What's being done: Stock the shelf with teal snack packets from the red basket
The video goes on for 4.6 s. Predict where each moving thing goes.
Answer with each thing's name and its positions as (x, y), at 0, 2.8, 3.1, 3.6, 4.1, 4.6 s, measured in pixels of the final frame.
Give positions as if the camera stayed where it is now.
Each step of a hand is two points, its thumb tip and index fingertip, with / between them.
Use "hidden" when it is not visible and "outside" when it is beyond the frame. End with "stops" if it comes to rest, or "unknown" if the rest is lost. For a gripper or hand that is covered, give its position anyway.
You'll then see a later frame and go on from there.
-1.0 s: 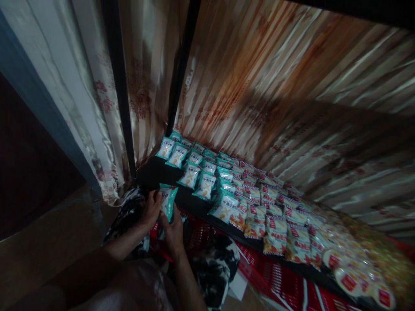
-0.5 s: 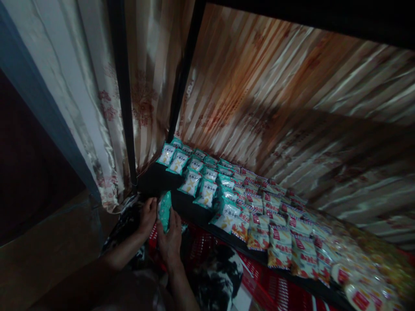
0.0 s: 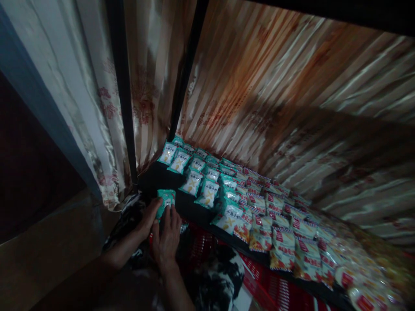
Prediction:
teal snack packet: (166, 202) (166, 199) (167, 200) (171, 200) (169, 199) (168, 193)
left hand: (161, 202)/(164, 199) (159, 192)/(166, 192) (158, 196)/(164, 193) (162, 198)/(166, 195) (163, 199)/(161, 193) (163, 193)/(161, 191)
right hand: (157, 222)/(167, 206) (161, 213)/(171, 200) (161, 210)/(173, 199) (165, 209)/(173, 199) (170, 207)/(176, 198) (172, 202)/(174, 194)

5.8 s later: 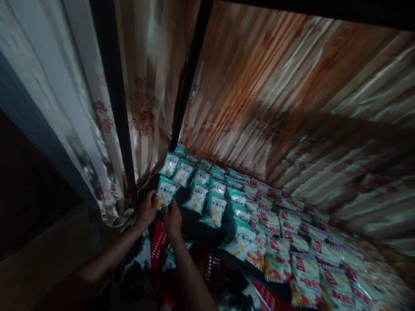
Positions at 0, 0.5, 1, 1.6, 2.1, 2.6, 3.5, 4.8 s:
teal snack packet: (166, 191) (165, 186) (163, 178) (163, 172) (165, 170) (166, 169) (166, 168) (163, 173)
left hand: (157, 197)/(157, 191) (157, 193)/(156, 187) (156, 191)/(155, 182) (156, 185)/(156, 175) (158, 183)/(158, 174) (159, 183)/(159, 173) (160, 184)/(159, 173) (170, 217)/(177, 212)
right hand: (166, 204)/(171, 197) (165, 199)/(172, 191) (165, 190)/(171, 184) (165, 183)/(170, 176) (166, 182)/(172, 175) (167, 182)/(171, 173) (165, 185)/(169, 175) (177, 222)/(176, 208)

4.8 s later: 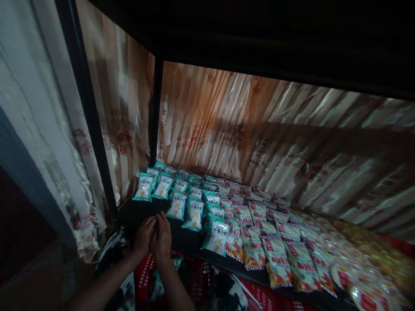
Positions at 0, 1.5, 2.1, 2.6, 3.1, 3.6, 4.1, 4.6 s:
teal snack packet: (156, 289) (156, 289) (159, 284) (161, 278) (164, 272) (161, 280) (162, 258) (162, 261)
left hand: (152, 227)/(159, 221) (158, 283)/(158, 281) unknown

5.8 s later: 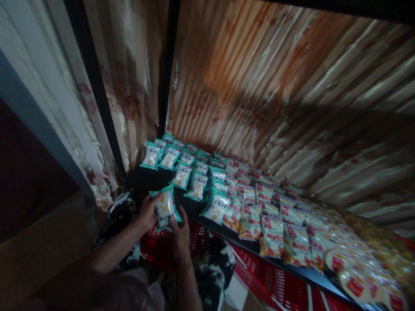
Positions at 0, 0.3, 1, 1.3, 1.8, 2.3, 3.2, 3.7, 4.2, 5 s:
teal snack packet: (165, 206) (163, 206) (170, 202) (166, 200) (160, 204) (162, 203) (165, 208) (160, 197) (156, 195) (156, 189)
left hand: (164, 195)/(161, 192) (162, 193)/(158, 193) (159, 196)/(156, 195) (160, 197)/(159, 193) (156, 195)/(158, 193) (152, 196)/(149, 183) (162, 206)/(163, 198) (157, 194)/(156, 192) (153, 189)/(156, 190) (150, 183)/(152, 184)
right hand: (172, 217)/(180, 207) (172, 217)/(175, 205) (173, 214)/(180, 203) (167, 216)/(175, 203) (164, 221)/(165, 205) (170, 212)/(181, 194) (174, 199)/(188, 188) (163, 207)/(167, 195) (160, 206)/(166, 196) (157, 202)/(164, 197)

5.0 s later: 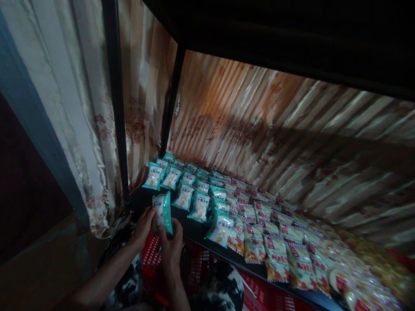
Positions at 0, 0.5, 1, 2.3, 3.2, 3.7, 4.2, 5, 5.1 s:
teal snack packet: (163, 213) (164, 212) (163, 211) (152, 212) (158, 208) (162, 205) (164, 196) (164, 189) (165, 188)
right hand: (164, 226)/(170, 220) (164, 228)/(169, 217) (165, 234)/(165, 216) (159, 225)/(159, 215) (155, 218)/(161, 207) (160, 215)/(165, 207) (164, 206)/(168, 198) (164, 202)/(170, 192) (163, 203)/(169, 192)

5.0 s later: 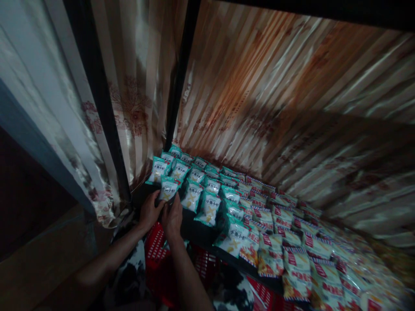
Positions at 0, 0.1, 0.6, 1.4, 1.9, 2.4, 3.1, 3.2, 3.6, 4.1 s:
teal snack packet: (169, 189) (170, 188) (173, 184) stops

